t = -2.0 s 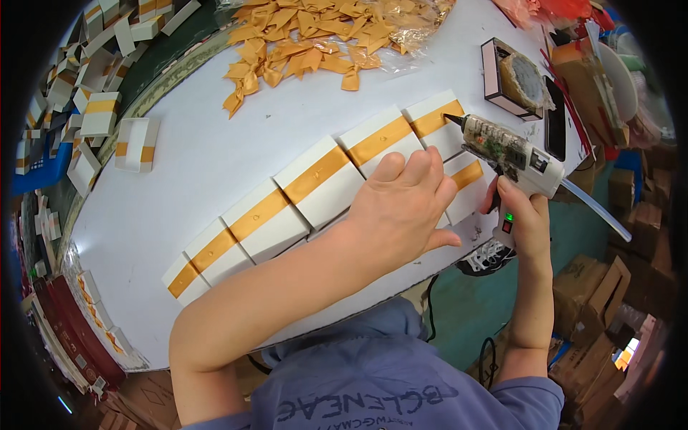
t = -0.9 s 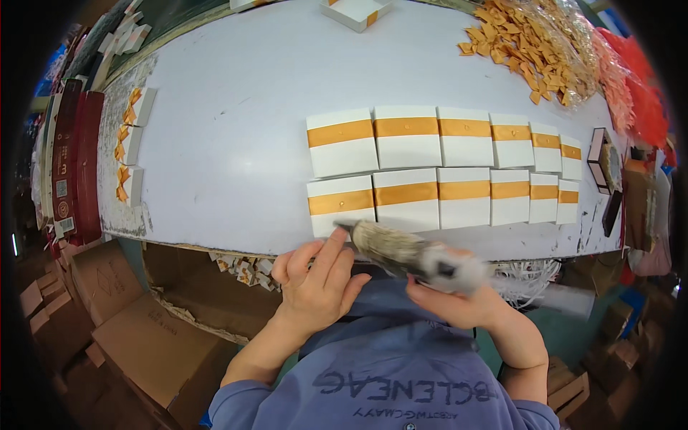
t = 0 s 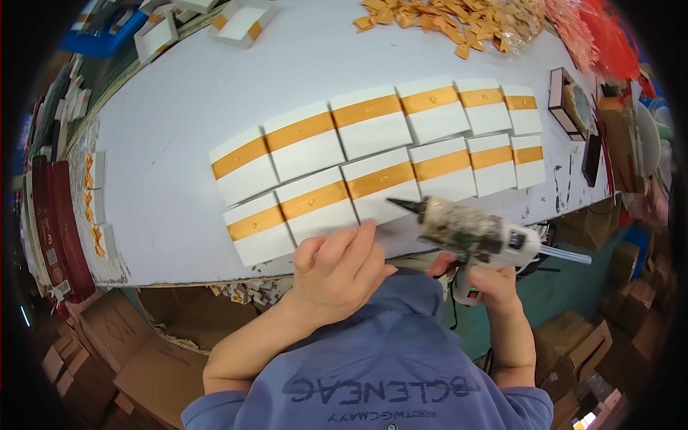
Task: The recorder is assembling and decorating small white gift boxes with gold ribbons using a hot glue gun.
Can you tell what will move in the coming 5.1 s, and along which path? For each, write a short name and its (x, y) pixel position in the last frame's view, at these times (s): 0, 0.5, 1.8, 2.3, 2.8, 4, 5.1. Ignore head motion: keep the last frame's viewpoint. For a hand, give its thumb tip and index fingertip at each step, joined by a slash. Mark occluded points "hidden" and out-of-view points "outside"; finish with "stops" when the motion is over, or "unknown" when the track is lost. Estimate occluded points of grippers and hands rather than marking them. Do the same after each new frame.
white hot glue gun: (478, 234) (536, 225) (590, 115) (595, 120) stops
gold ribbon bow: hidden hidden hidden hidden (293, 80) (249, 153) (221, 160)
gold ribbon bow: hidden hidden hidden hidden hidden (270, 51) (290, 26)
left hand: (380, 265)/(372, 249) (436, 252)/(438, 231) (449, 267)/(461, 244) (371, 255)/(367, 234) (251, 185)/(234, 166) (216, 167)/(217, 145) (239, 118)/(230, 81)
right hand: (462, 269)/(447, 244) (514, 256)/(502, 219) (592, 115)/(578, 122) (443, 33)/(452, 36) (345, 34)/(347, 30) (247, 136)/(262, 134) (318, 44)/(328, 41)

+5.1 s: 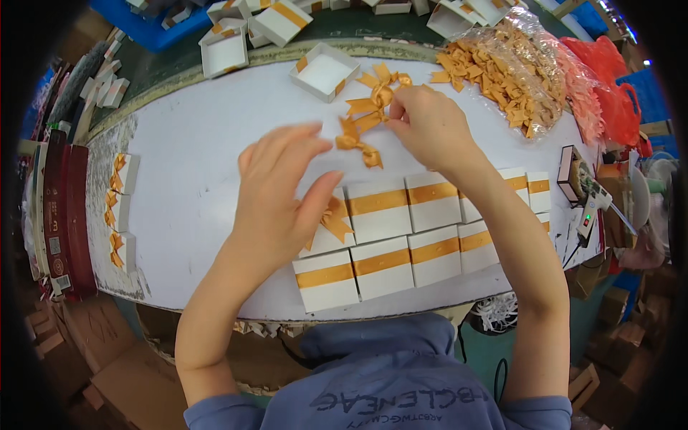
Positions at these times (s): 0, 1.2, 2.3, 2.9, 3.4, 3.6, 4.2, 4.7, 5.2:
gold ribbon bow: (376, 104) (367, 217) (385, 209) stops
gold ribbon bow: (358, 143) (358, 143) (335, 149) (417, 185) (446, 189) (436, 200) (436, 198) (444, 200) (444, 200)
gold ribbon bow: (431, 153) (431, 153) (431, 153) (431, 153) (431, 153) (431, 153) (431, 153) (428, 154) (492, 189)
left hand: (331, 187)/(335, 153) (339, 223)/(350, 200) (346, 219)/(356, 189) (398, 191)/(410, 176) (421, 192)/(410, 158) (414, 200)/(419, 187) (410, 212)/(423, 193) (408, 198)/(428, 166) (468, 181)/(461, 167)
right hand: (392, 125)/(400, 123) (372, 202)/(381, 205) (354, 156)/(359, 151) (432, 183)/(436, 170) (453, 181)/(453, 190) (442, 187)/(449, 193) (441, 182)/(450, 183) (428, 163)/(430, 161) (486, 181)/(479, 182)

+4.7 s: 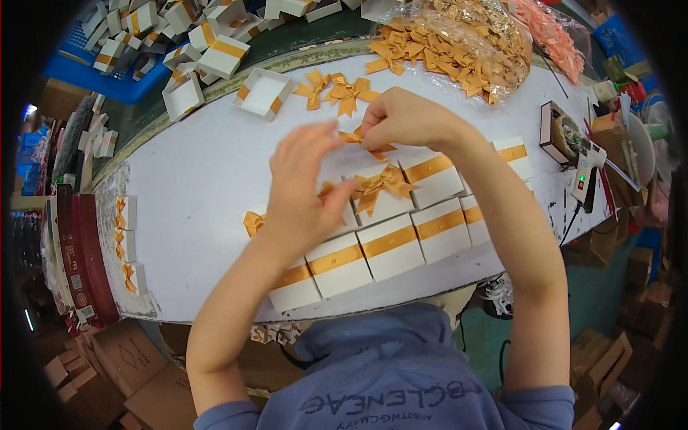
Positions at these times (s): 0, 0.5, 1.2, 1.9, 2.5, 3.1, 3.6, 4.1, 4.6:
gold ribbon bow: (363, 139) (426, 160) (433, 164) (424, 162) stops
gold ribbon bow: (353, 92) (353, 92) (353, 92) (380, 94) (478, 143) (475, 155) stops
gold ribbon bow: hidden hidden hidden (342, 89) (342, 89) (342, 89) (342, 89) (403, 95) (507, 148)
left hand: (351, 187)/(357, 151) (409, 157)/(395, 144) (409, 189)/(420, 166) (362, 107)/(361, 112) (456, 146)/(456, 136) (454, 175)/(462, 154) (421, 182)/(431, 157) (397, 103)/(383, 79) (494, 151)/(500, 135)
right hand: (374, 147)/(378, 145) (427, 152)/(423, 155) (435, 153)/(441, 150) (383, 108)/(386, 119) (481, 129)/(477, 134) (476, 142)/(484, 139) (351, 86)/(354, 76) (434, 94)/(430, 100) (512, 137)/(512, 140)

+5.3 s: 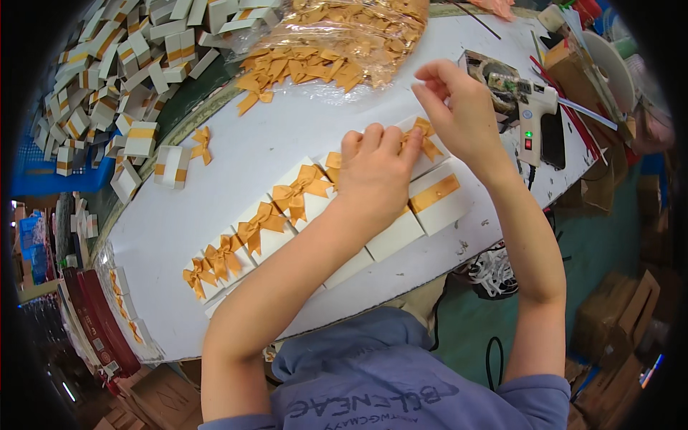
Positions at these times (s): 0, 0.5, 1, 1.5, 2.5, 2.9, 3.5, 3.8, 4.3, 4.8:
gold ribbon bow: hidden (314, 70) (216, 174) (204, 268) (232, 293) (238, 337) (235, 318) (235, 310) (243, 309) (228, 312)
gold ribbon bow: (201, 144) (201, 144) (201, 144) (201, 144) (201, 144) (201, 144) (201, 144) (201, 144) (201, 144) (180, 217)
left hand: (395, 166)/(409, 142) (328, 192)/(328, 162) (201, 179)/(200, 166) (206, 290)/(193, 269) (220, 326)/(211, 318) (226, 333)/(220, 328) (232, 332)/(221, 322) (234, 322)/(223, 310) (239, 332)/(238, 309) (196, 263)/(178, 247)
right hand: (411, 92)/(416, 85) (318, 76)/(324, 70) (230, 170)/(237, 167) (213, 275)/(200, 272) (248, 285)/(245, 277) (241, 341)/(223, 338) (240, 315)/(246, 313) (236, 305)/(242, 305) (213, 175)/(221, 161) (196, 220)/(208, 218)

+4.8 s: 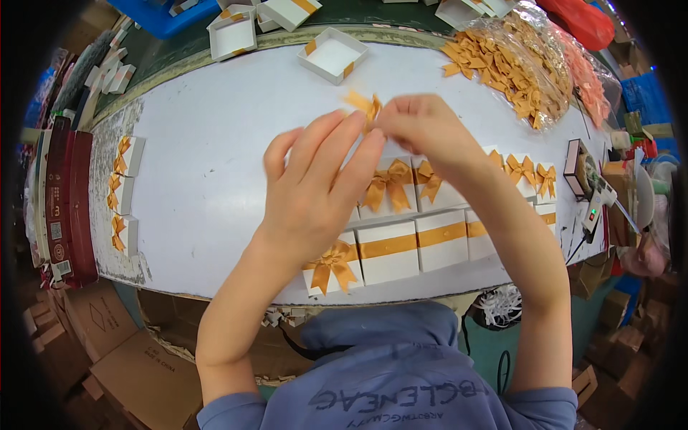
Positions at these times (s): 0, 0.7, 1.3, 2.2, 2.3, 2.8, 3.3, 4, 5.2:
gold ribbon bow: (368, 107) (417, 213) (390, 243) (364, 241) stops
gold ribbon bow: hidden hidden hidden (439, 74) (429, 97) (461, 186) (436, 226) (442, 234) (426, 225)
gold ribbon bow: hidden hidden hidden hidden hidden hidden hidden (493, 72) (499, 175)
left hand: (347, 171)/(365, 138) (397, 223)/(388, 224) (372, 258)/(383, 237) (396, 216)/(420, 181) (419, 168)/(452, 126) (445, 195)/(443, 184) (424, 245)/(434, 225) (417, 254)/(442, 228) (486, 169)/(475, 142)
right hand: (375, 124)/(379, 132) (430, 205)/(425, 207) (403, 237)/(413, 242) (453, 90)/(458, 87) (451, 116)/(449, 108) (478, 192)/(471, 192) (449, 222)/(460, 225) (487, 78)/(494, 77) (514, 177)/(491, 186)

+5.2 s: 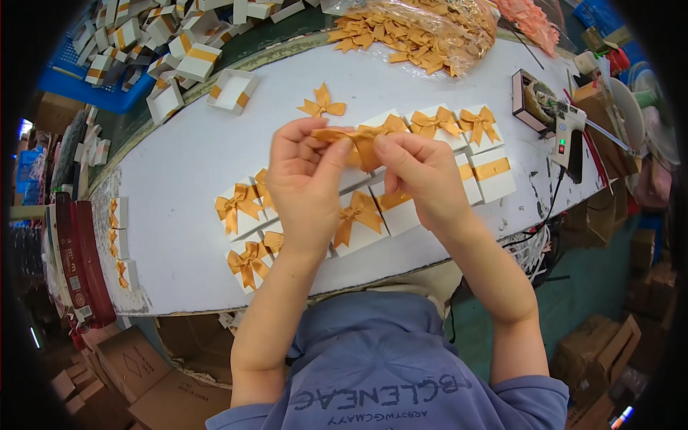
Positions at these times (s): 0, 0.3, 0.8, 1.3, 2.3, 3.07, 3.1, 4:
gold ribbon bow: (355, 139) (381, 163) (392, 188) (400, 192) (414, 193) (425, 197) stops
gold ribbon bow: (321, 104) (321, 104) (321, 104) (321, 104) (320, 106) (436, 147) (445, 153) (472, 187)
left hand: (341, 139)/(321, 119) (369, 168)/(343, 141) (375, 195)/(380, 172) (389, 210)/(390, 188) (397, 216)/(404, 191) (416, 152)/(400, 139) (421, 157)/(413, 143) (443, 206)/(452, 164)
right hand: (381, 133)/(369, 153) (382, 158)/(386, 165) (400, 180)/(406, 173) (415, 184)/(426, 185) (332, 106)/(340, 99) (437, 142)/(432, 142) (445, 143)/(442, 145) (459, 187)/(458, 185)

